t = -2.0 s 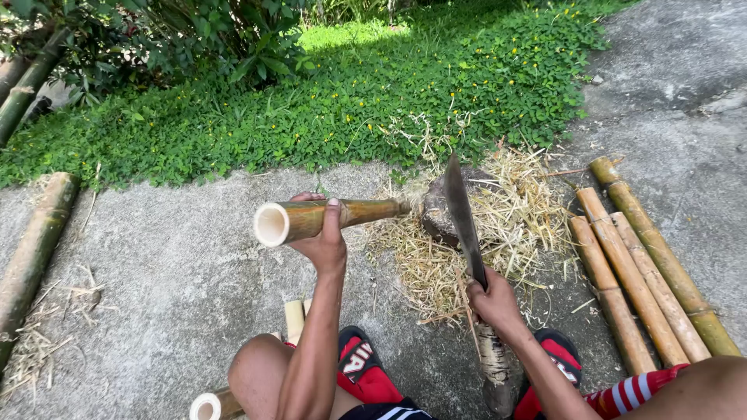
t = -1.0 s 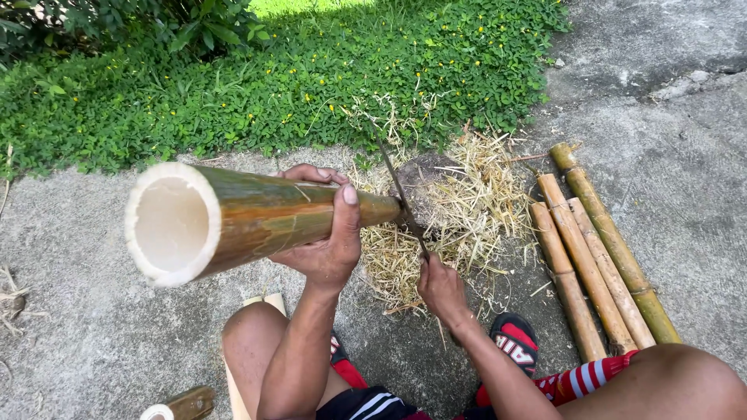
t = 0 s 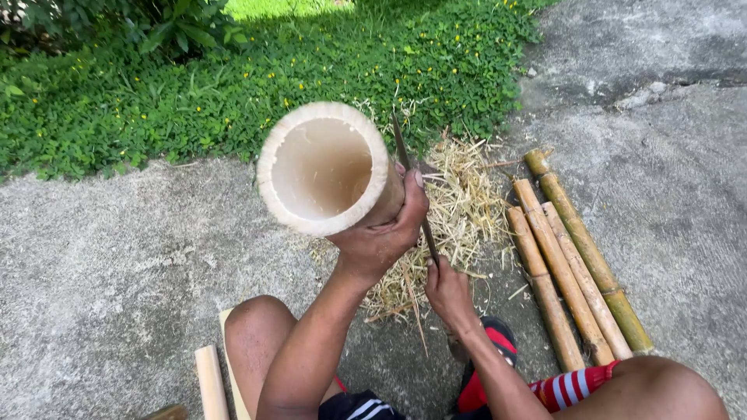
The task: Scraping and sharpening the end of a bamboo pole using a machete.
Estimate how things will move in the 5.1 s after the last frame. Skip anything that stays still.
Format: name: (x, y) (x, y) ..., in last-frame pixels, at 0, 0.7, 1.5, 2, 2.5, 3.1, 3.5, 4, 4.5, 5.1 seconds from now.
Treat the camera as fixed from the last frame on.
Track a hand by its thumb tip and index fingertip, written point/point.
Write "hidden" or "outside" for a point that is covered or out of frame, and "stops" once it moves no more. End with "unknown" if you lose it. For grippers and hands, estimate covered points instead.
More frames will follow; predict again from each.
green hollow bamboo pole: (350, 181) (344, 170) (344, 182) (326, 211) (320, 225) (286, 229) (291, 222) (293, 229) (309, 227) (319, 220)
machete: (425, 224) (435, 202) (501, 198) (423, 222) (420, 224) (426, 238) (433, 219) (454, 210) (452, 200) (468, 199)
left hand: (425, 187)/(420, 177) (410, 181)/(395, 158) (406, 173)/(360, 144) (393, 191)/(350, 168) (394, 224)/(348, 195) (350, 203)/(294, 186) (370, 195)/(315, 175) (374, 198)/(316, 178) (382, 197)/(328, 178) (393, 197)/(342, 169)
right hand: (433, 263)/(431, 267) (441, 263)/(435, 268) (461, 270)/(454, 262) (436, 279)/(430, 283) (429, 272)/(430, 278) (432, 298)/(426, 285) (432, 278)/(429, 280) (438, 268)/(433, 273) (441, 267)/(438, 270) (447, 269)/(440, 275)

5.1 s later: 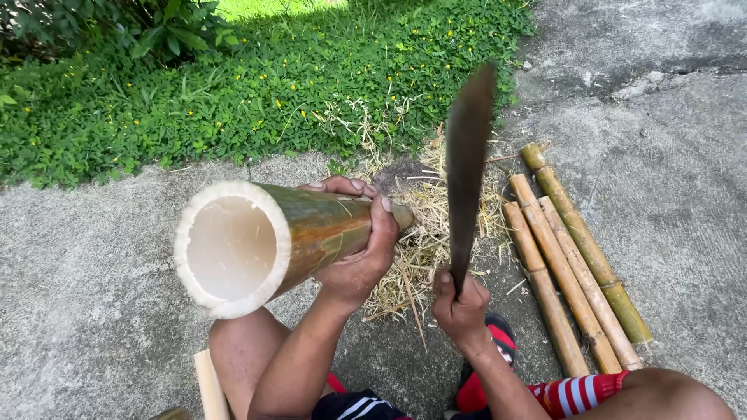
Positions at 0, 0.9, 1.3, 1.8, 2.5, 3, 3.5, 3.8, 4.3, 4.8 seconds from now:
green hollow bamboo pole: (309, 231) (281, 238) (291, 259) (286, 271) (293, 276) (295, 279) (283, 251) (301, 256) (284, 259) (276, 262)
machete: (463, 198) (429, 205) (415, 195) (417, 197) (469, 224) (472, 228) (408, 211) (505, 231) (461, 204) (426, 226)
left hand: (385, 203)/(330, 178) (352, 202)/(281, 191) (362, 220)/(302, 204) (364, 233)/(339, 211) (372, 235)/(339, 213) (369, 247)/(372, 240) (361, 221)/(329, 202) (385, 222)/(373, 206) (363, 228)/(353, 209) (347, 248)/(306, 218)
right hand: (445, 271)/(438, 277) (429, 276)/(425, 284) (427, 267)/(427, 280) (429, 269)/(425, 281) (438, 276)/(435, 292) (442, 275)/(438, 285) (420, 272)/(417, 280) (441, 274)/(434, 288) (436, 270)/(431, 283) (430, 283)/(426, 298)

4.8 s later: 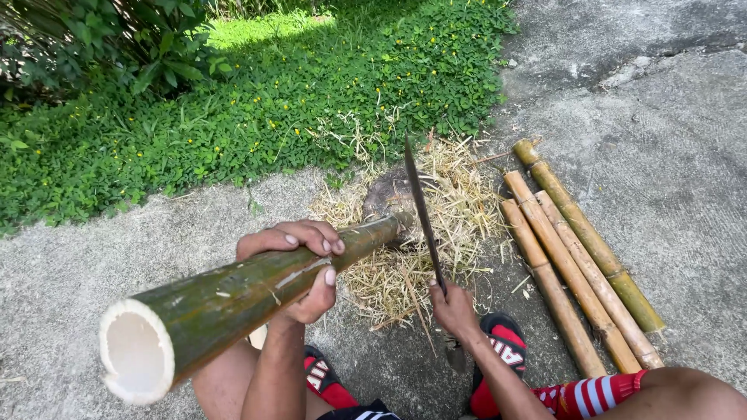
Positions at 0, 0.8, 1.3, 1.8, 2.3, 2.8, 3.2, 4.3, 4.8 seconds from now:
green hollow bamboo pole: (259, 286) (288, 303) (285, 303) (297, 307) (302, 304) (292, 300) (262, 296) (259, 297) (270, 295)
machete: (426, 228) (414, 220) (417, 231) (409, 203) (418, 200) (415, 234) (424, 244) (411, 225) (432, 208)
left hand: (331, 265)/(286, 240) (354, 274)/(320, 248) (358, 272)/(319, 246) (369, 277)/(330, 250) (367, 277)/(330, 251) (348, 284)/(309, 257) (324, 268)/(281, 248) (340, 259)/(289, 243) (351, 255)/(300, 239)
right hand: (434, 285)/(431, 300) (427, 273)/(427, 283) (426, 277)/(428, 286) (425, 283)/(428, 291) (430, 270)/(429, 285) (432, 279)/(427, 283) (443, 292)/(443, 292) (425, 270)/(422, 275) (429, 272)/(428, 278)

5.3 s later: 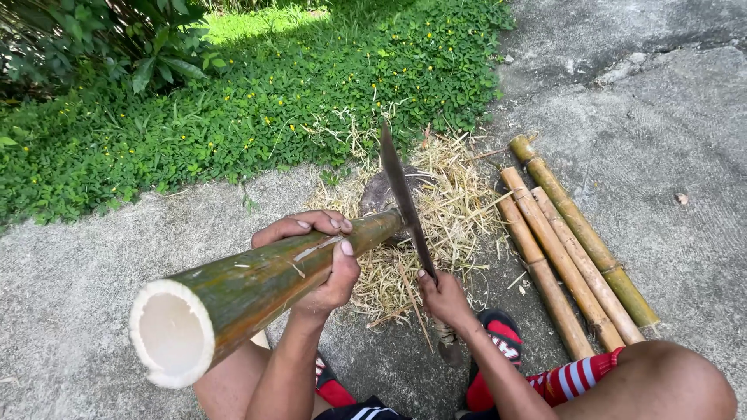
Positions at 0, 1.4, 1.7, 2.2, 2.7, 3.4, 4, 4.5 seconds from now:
machete: (411, 219) (436, 201) (409, 224) (414, 230) (433, 209) (414, 236) (428, 231) (412, 227)
right hand: (422, 277)/(420, 292) (433, 274)/(430, 279) (429, 275)/(426, 274) (433, 279)/(429, 290) (433, 266)/(429, 272) (432, 275)/(428, 277) (440, 285)/(442, 294) (435, 279)/(432, 283)

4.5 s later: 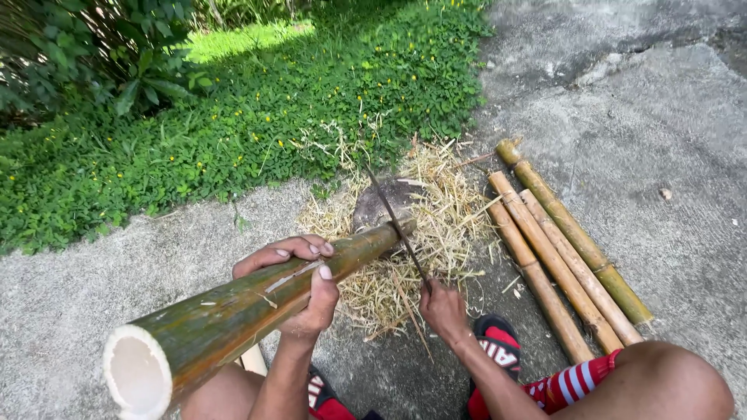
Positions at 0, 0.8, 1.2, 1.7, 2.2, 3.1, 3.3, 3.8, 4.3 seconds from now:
green hollow bamboo pole: (257, 297) (257, 303) (245, 306) (251, 307) (261, 295) (286, 297) (284, 295) (249, 293) (245, 246)
machete: (403, 236) (433, 227) (417, 204) (410, 206) (414, 208) (410, 223) (415, 233) (399, 228) (429, 228)
left hand: (322, 262)/(277, 251) (329, 261)/(281, 249) (319, 263)/(272, 253) (330, 267)/(281, 255) (339, 264)/(289, 249) (355, 265)/(307, 246) (358, 265)/(313, 244) (323, 258)/(276, 242) (271, 229)/(229, 225)
right hand: (428, 286)/(426, 290) (425, 278)/(426, 290) (428, 272)/(424, 282) (421, 271)/(417, 273) (426, 268)/(422, 271) (429, 270)/(427, 271) (431, 275)/(429, 283) (417, 270)/(418, 274) (438, 271)/(431, 263)

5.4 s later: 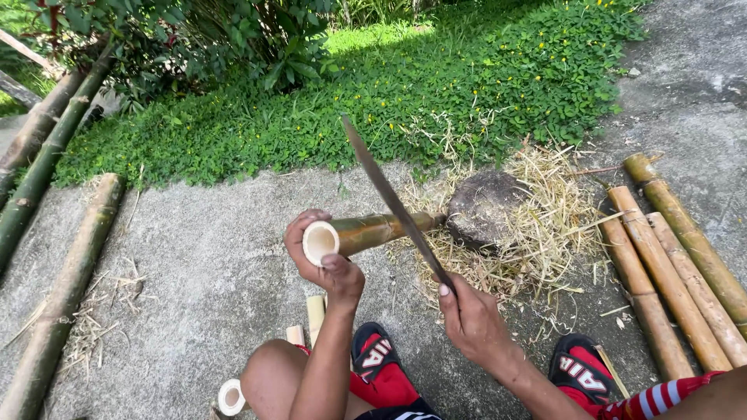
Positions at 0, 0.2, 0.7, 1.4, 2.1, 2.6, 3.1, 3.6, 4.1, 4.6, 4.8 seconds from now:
green hollow bamboo pole: (368, 231) (377, 241) (390, 255) (389, 253) (386, 256) (391, 252) (388, 253) (401, 263) (403, 261) (399, 261) (397, 259)
machete: (406, 219) (359, 247) (358, 256) (340, 263) (381, 237) (355, 257) (387, 242) (334, 271) (337, 276) (368, 251) (364, 261)
left hand: (331, 258)/(312, 219) (346, 269)/(322, 242) (363, 301)/(327, 277) (365, 294)/(328, 279) (361, 302)/(326, 284) (365, 290)/(328, 275) (357, 286)/(326, 273) (382, 306)/(346, 293) (380, 310)/(346, 297) (375, 309)/(341, 298) (368, 302)/(336, 290)
right hand: (442, 289)/(436, 281) (421, 319)/(422, 294) (422, 328)/(423, 310) (422, 331)/(419, 311) (434, 295)/(434, 291) (429, 313)/(427, 301) (432, 313)/(429, 300) (421, 350)/(420, 324) (423, 344)/(422, 325) (429, 316)/(426, 304) (426, 325)/(424, 315)

